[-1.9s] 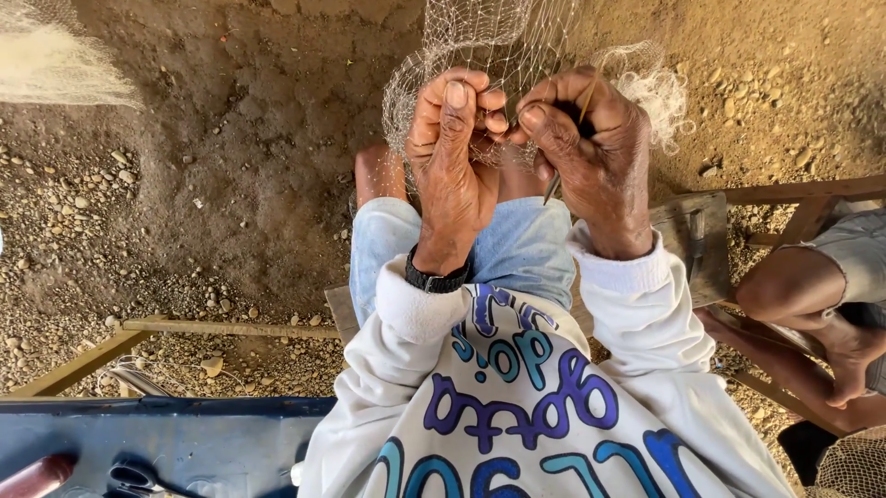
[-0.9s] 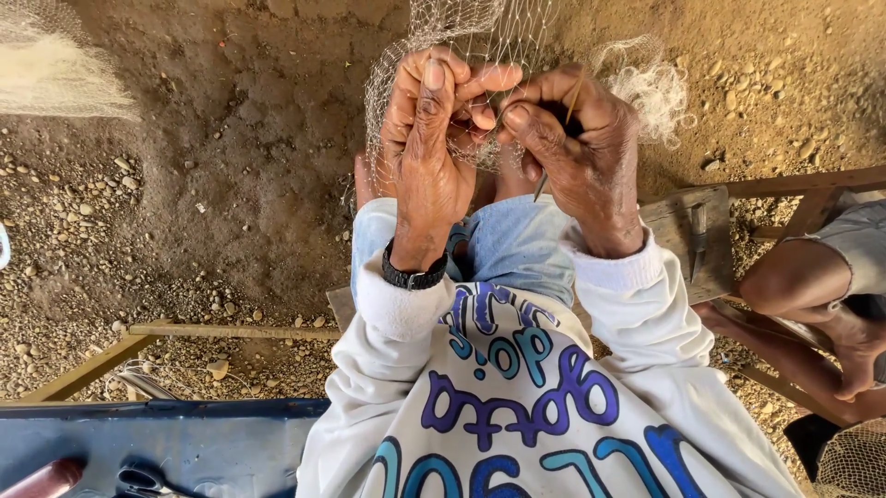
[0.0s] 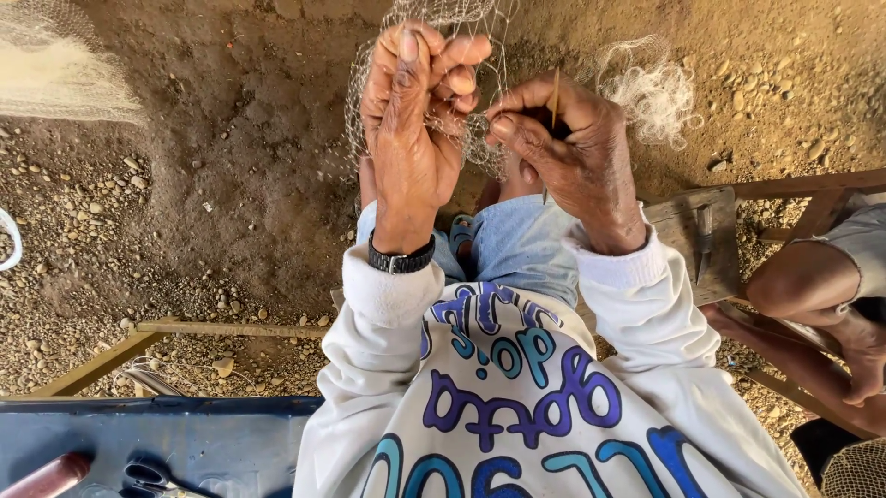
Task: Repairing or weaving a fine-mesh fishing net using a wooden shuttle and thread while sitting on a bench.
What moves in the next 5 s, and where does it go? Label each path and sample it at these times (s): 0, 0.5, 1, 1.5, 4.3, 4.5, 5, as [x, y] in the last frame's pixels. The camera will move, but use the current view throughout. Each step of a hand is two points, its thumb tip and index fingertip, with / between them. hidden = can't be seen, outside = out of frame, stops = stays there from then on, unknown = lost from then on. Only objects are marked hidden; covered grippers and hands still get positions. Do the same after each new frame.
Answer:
fine-mesh fishing net: [457, 25] [472, 30] [495, 47] [415, 28] [389, 56] [386, 57] [363, 60]
wooden netting shuttle: [552, 127] [560, 98] [567, 108] hidden [500, 53] [492, 70] [479, 159]
left hand: [409, 48]/[433, 49] [426, 174]/[487, 73] [451, 39]/[470, 22] [434, 60]/[447, 70] [379, 94]/[400, 80] [377, 98]/[401, 82] [346, 102]/[369, 86]
right hand: [499, 121]/[502, 114] [512, 95]/[520, 84] [508, 110]/[525, 105] [557, 156]/[520, 119] outside/[528, 8] [523, 20]/[501, 34] [508, 220]/[511, 238]

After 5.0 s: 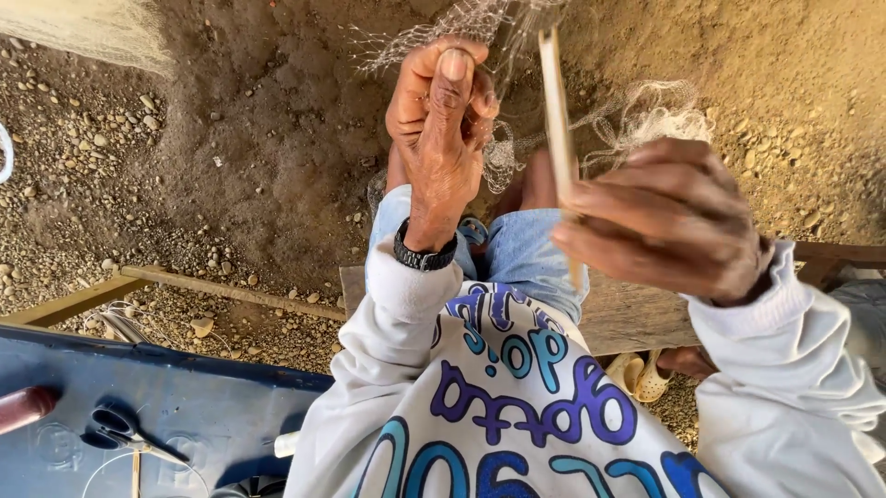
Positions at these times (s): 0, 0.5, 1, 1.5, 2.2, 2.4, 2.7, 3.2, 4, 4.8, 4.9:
fine-mesh fishing net: [485, 28] [504, 33] [532, 66] [540, 75] [529, 91] [532, 92] [535, 91] [521, 68] [543, 67] [574, 74] [564, 75]
wooden netting shuttle: [561, 152] [823, 183] hidden hidden hidden hidden [425, 403] [492, 283] [584, 117] [568, 286] [567, 302]
left hand: [457, 67]/[480, 57] [458, 75]/[478, 65] [485, 94]/[504, 87] [508, 117]/[529, 105] [544, 157]/[544, 148] [537, 157]/[537, 152] [544, 163]/[542, 158] [542, 134]/[540, 124] [565, 136]/[567, 122] [585, 143]/[587, 132] [575, 141]/[581, 127]
right hand: [573, 218]/[578, 236] outside [714, 290]/[705, 275] [648, 311]/[640, 292] [547, 345]/[534, 333] [521, 398]/[490, 386] [430, 412]/[396, 406] [557, 96]/[565, 63] [609, 119]/[614, 105] [555, 301]/[533, 280] [577, 293]/[555, 277]

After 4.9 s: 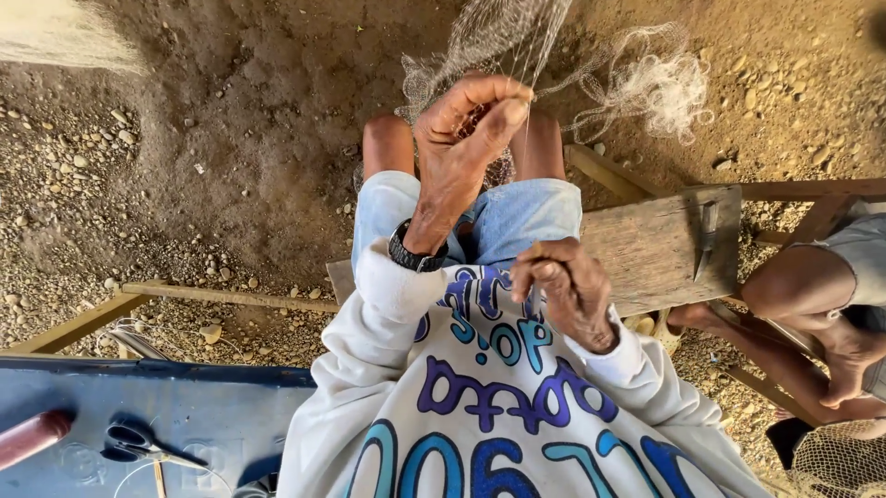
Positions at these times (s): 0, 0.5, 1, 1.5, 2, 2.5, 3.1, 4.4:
fine-mesh fishing net: [498, 41] [505, 65] [514, 77] [508, 81] [495, 72] [532, 81] [476, 63] [490, 39]
wooden netting shuttle: [537, 284] [524, 260] [508, 259] [514, 256] [596, 234] [521, 275] hidden [654, 303]
left hand: [520, 114]/[526, 97] [527, 131]/[531, 125] [535, 139]/[534, 142] [529, 135]/[531, 138] [522, 131]/[529, 119] [570, 183]/[588, 170] [507, 127]/[499, 128] [533, 108]/[523, 105]
right hand: [545, 274]/[524, 259] [530, 246]/[511, 244] [507, 239]/[493, 238] [517, 241]/[503, 241] [605, 233]/[594, 210] [526, 287]/[509, 260] [657, 111]/[633, 81] [709, 356]/[660, 299]

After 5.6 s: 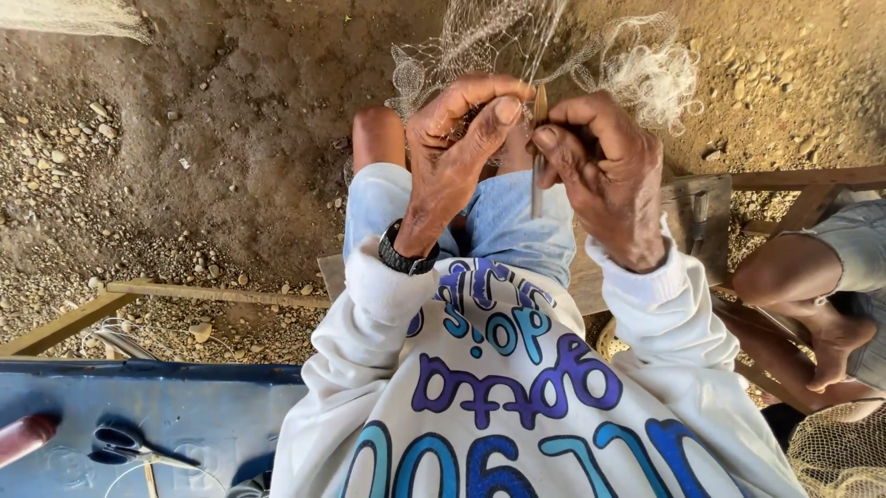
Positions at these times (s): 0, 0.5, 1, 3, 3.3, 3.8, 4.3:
fine-mesh fishing net: [491, 39] [496, 47] [485, 32] [503, 53] [513, 55] [472, 31] [481, 24]
wooden netting shuttle: [539, 149] [616, 205] [751, 302] hidden hidden hidden hidden
left hand: [512, 111]/[525, 90] [512, 119]/[519, 113] [525, 109]/[512, 98] [526, 123]/[526, 109] [538, 126]/[535, 119] [484, 99]/[489, 86] [523, 115]/[515, 108]

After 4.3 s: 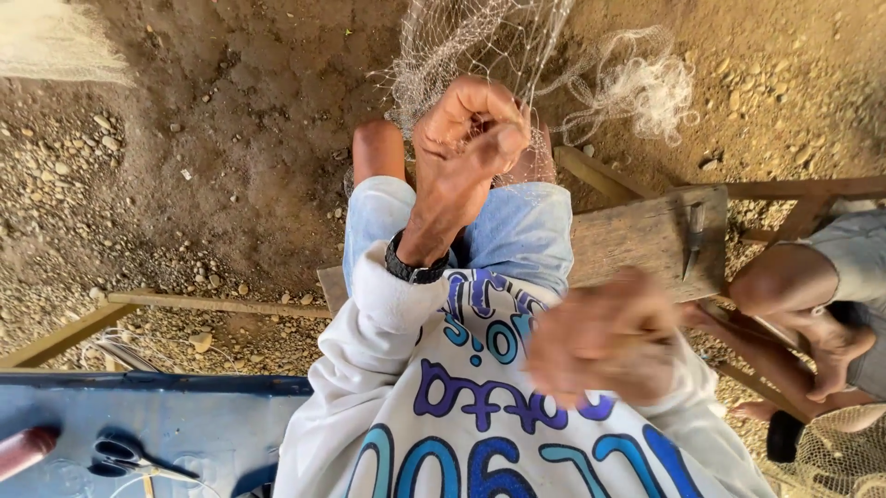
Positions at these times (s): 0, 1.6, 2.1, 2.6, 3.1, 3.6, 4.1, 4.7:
fine-mesh fishing net: [478, 44] [510, 41] [507, 40] [480, 18] [461, 18] [515, 23] [530, 14] [509, 32]
wooden netting shuttle: hidden [588, 264] [750, 306] [782, 134] [699, 182] [695, 207] [701, 225] [688, 189]
left hand: [518, 132]/[511, 124] [532, 122]/[543, 99] [538, 114]/[539, 95] [490, 68]/[506, 55] [467, 76]/[475, 68] [533, 88]/[552, 66] [505, 75]/[537, 41] [480, 104]/[503, 81]
right hand: [621, 376]/[600, 344] [653, 345]/[629, 324] [807, 340]/[833, 357] [869, 71]/[867, 33] [743, 162]/[737, 125] [714, 202]/[727, 166] [733, 220]/[727, 192] [714, 169]/[728, 144]

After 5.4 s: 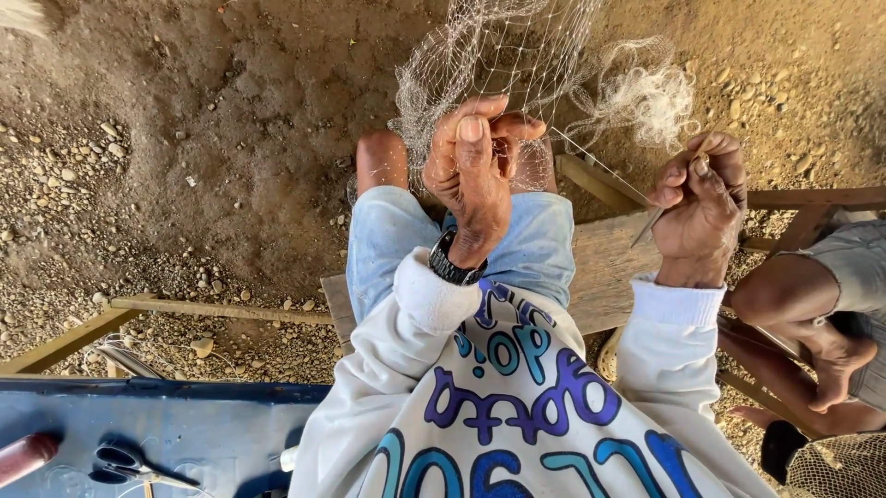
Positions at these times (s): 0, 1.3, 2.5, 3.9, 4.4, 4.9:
fine-mesh fishing net: [498, 58] [494, 75] [447, 77] [472, 73] [488, 85] [484, 90]
wooden netting shuttle: [673, 191] [661, 193] [547, 81] hidden [571, 279] [573, 292]
left hand: [472, 127]/[495, 113] [454, 135]/[479, 135] [406, 150]/[433, 138] [427, 129]/[456, 130] [493, 149]/[515, 129] [508, 156]/[511, 147]
right hand: [694, 170]/[700, 149] [684, 166]/[689, 145] [598, 25]/[571, 58] [749, 282]/[725, 237] [586, 261]/[569, 259] [594, 276]/[571, 270]

